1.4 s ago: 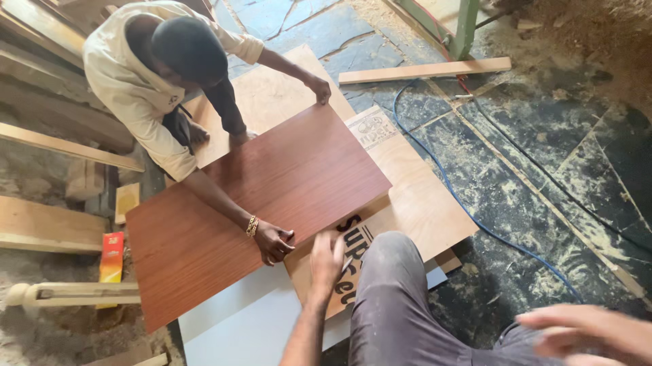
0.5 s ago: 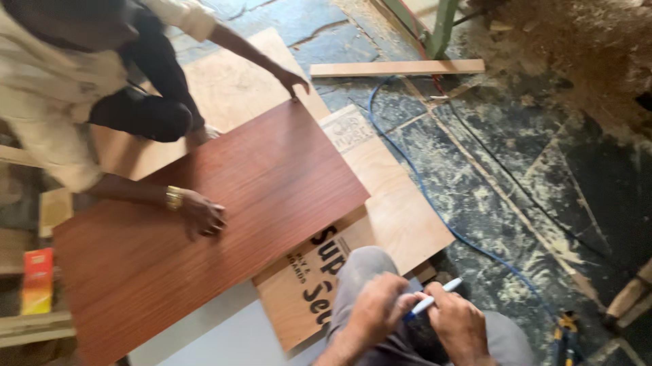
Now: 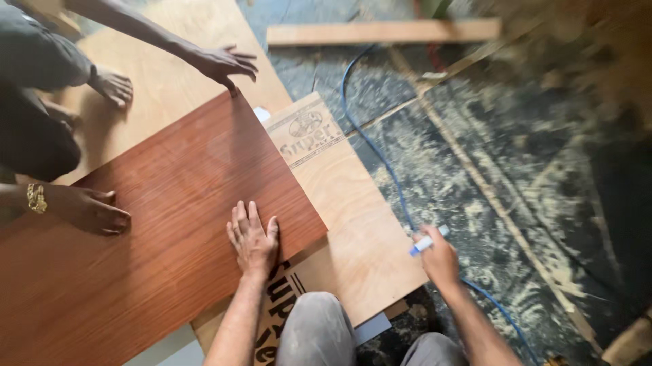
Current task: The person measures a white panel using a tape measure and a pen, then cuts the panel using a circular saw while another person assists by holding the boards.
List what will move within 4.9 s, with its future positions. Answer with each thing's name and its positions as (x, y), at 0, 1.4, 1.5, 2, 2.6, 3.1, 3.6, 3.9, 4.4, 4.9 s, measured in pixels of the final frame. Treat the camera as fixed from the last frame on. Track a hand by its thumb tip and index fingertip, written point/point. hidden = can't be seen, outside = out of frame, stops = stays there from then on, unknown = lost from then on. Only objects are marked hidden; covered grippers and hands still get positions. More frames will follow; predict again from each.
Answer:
wood-grain laminate sheet with white back: (143, 239) (143, 239) (143, 239) (143, 239) (143, 239) (179, 199) (160, 191) (154, 207) (94, 255) outside
blue and white pen: (428, 241) (406, 216) (405, 211) (404, 215) (399, 206) (329, 192) (323, 165) (316, 165) (326, 200) (273, 246)
left hand: (275, 220)/(250, 203) (308, 235)/(284, 217) (308, 232)/(284, 215) (308, 233)/(286, 215) (306, 230)/(284, 213) (242, 218)/(224, 215) (163, 259)/(174, 254) (167, 269)/(173, 262) (142, 322)/(119, 326) (197, 258)/(146, 296)
right hand: (414, 237)/(421, 228) (395, 201)/(406, 200) (396, 201)/(406, 200) (395, 202)/(408, 203) (391, 194)/(400, 195) (310, 189)/(314, 179) (306, 164)/(310, 162) (299, 165)/(304, 164) (307, 197)/(307, 199) (275, 245)/(248, 223)

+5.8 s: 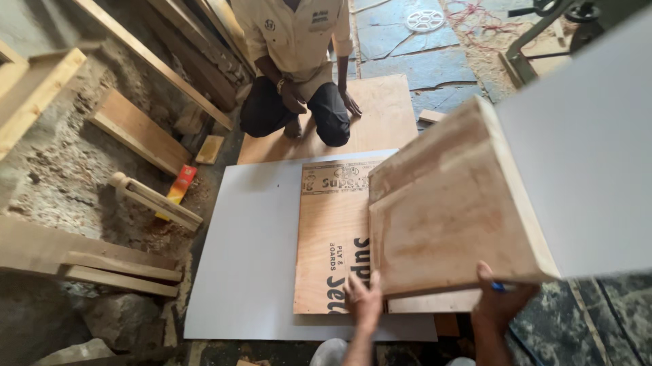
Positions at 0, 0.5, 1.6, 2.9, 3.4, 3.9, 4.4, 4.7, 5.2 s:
wood-grain laminate sheet with white back: (581, 163) (521, 206) (473, 197) (398, 228) (311, 235) (322, 237) (319, 245) (316, 244) (323, 258)
shallow plywood box: (448, 208) (435, 228) (381, 222) (390, 212) (381, 211) (385, 223) (385, 225) (379, 220) (377, 222)
blue and white pen: (498, 287) (516, 315) (488, 281) (513, 282) (501, 280) (499, 287) (496, 286) stops
left hand: (374, 274)/(349, 273) (353, 292)/(364, 294) (340, 311)/(313, 285) (344, 304)/(325, 280) (333, 298)/(316, 275) (331, 307)/(322, 280) (332, 310)/(321, 282) stops
right hand: (484, 271)/(525, 273) (495, 296)/(514, 283) (469, 270)/(485, 261) (479, 265)/(494, 260) (472, 269)/(489, 263) (470, 271)/(485, 271) (468, 275)/(484, 274) (460, 272)/(480, 273) (468, 277)/(498, 275)

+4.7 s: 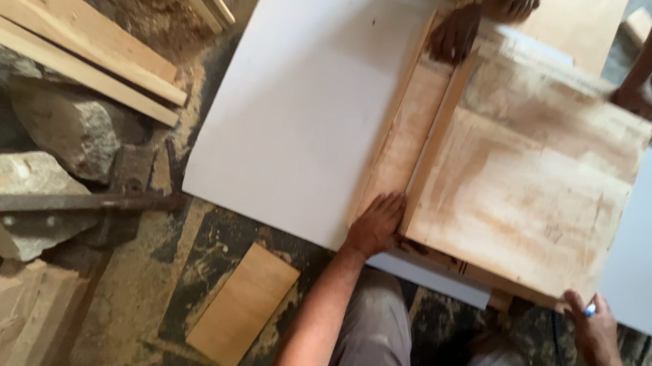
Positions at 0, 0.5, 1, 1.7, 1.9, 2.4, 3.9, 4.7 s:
wood-grain laminate sheet with white back: (629, 249) (620, 268) (630, 251) (620, 252) (626, 228) (618, 248) (608, 245) (573, 236)
shallow plywood box: (525, 173) (512, 171) (520, 170) (517, 176) (515, 178) (488, 194) (484, 189) (488, 170)
blue and white pen: (590, 310) (583, 304) (586, 306) (574, 305) (558, 300) (549, 289) (544, 286) (528, 296)
left hand: (399, 237)/(403, 200) (400, 239)/(403, 198) (400, 238)/(401, 197) (393, 237)/(407, 206) (386, 240)/(395, 207) (380, 239)/(389, 211) (368, 228)/(377, 201) (434, 196)/(423, 167)
right hand: (568, 283)/(572, 286) (565, 288)/(578, 293) (566, 286)/(592, 294) (547, 289)/(584, 283) (556, 293)/(578, 275) (546, 286)/(557, 264) (543, 279)/(555, 263) (514, 288)/(539, 266)

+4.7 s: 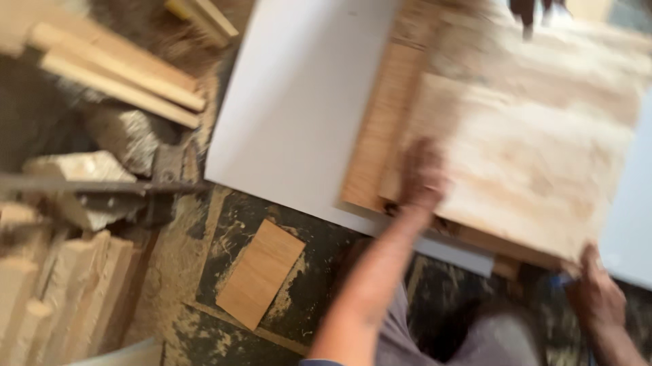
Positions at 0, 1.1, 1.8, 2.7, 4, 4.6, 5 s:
shallow plywood box: (514, 137) (487, 152) stops
blue and white pen: (576, 274) (572, 264) (604, 200) (587, 132) (533, 280) (578, 119) (545, 230)
left hand: (453, 172)/(438, 142) (459, 162)/(448, 128) (505, 112)/(488, 90) (501, 130)/(487, 106) (496, 121)/(471, 102) (495, 126)/(475, 104) (496, 124)/(481, 100)
right hand: (559, 266)/(589, 241) (543, 261)/(570, 238) (594, 190)/(588, 190) (585, 126)/(587, 123) (528, 277)/(529, 270) (580, 114)/(576, 114) (542, 224)/(540, 220)

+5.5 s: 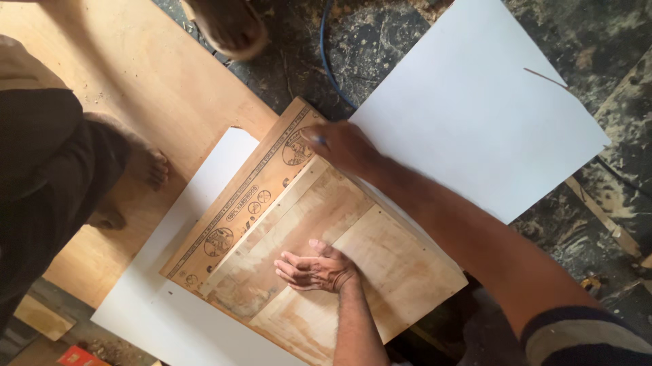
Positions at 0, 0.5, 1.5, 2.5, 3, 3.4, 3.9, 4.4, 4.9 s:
blue and white pen: (317, 139) (331, 134) (336, 233) (320, 364) (345, 336) (368, 342) (339, 314) (288, 290) (226, 261)
left hand: (313, 241)/(283, 253) (314, 243)/(285, 256) (308, 292)/(286, 300) (333, 272)/(311, 273) (326, 310)/(298, 316) (334, 307)/(306, 310) (341, 283)/(315, 284) (345, 279)/(314, 282) (337, 281)/(306, 287)
right hand: (309, 141)/(312, 135) (325, 145)/(331, 141) (336, 233)/(325, 229) outside/(325, 364) (349, 340)/(345, 335) (369, 342)/(363, 336) (347, 316)/(343, 312) (259, 271)/(258, 264) (239, 267)/(240, 258)

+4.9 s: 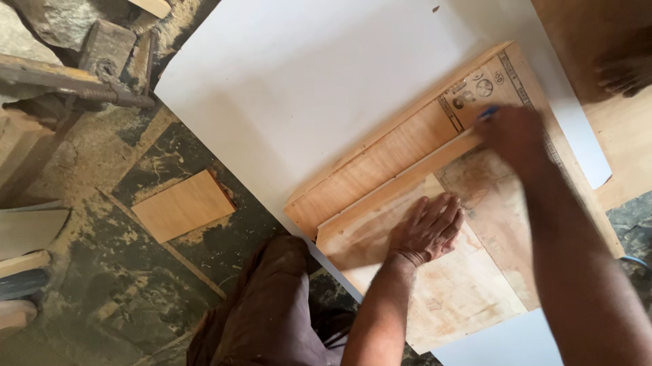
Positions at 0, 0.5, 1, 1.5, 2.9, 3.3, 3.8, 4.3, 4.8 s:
wood-grain laminate sheet with white back: (504, 344) (504, 344) (504, 344) (504, 344) (504, 344) outside outside outside outside
shallow plywood box: (448, 239) (448, 239) (448, 239) (448, 239) (448, 239) (556, 269) (551, 267) (552, 267) (512, 261)
blue and white pen: (487, 114) (502, 104) (533, 225) outside outside outside outside outside (439, 352)
left hand: (456, 239)/(459, 209) (459, 237)/(462, 209) (468, 238)/(470, 205) (424, 259)/(439, 235) (414, 277)/(407, 231) (418, 272)/(420, 226) (425, 271)/(413, 224) (424, 269)/(426, 242) (403, 274)/(415, 262)
right hand: (472, 126)/(482, 129) (490, 111)/(500, 112) (513, 204)/(522, 202) outside outside outside/(521, 363) outside outside (434, 332)/(437, 330)

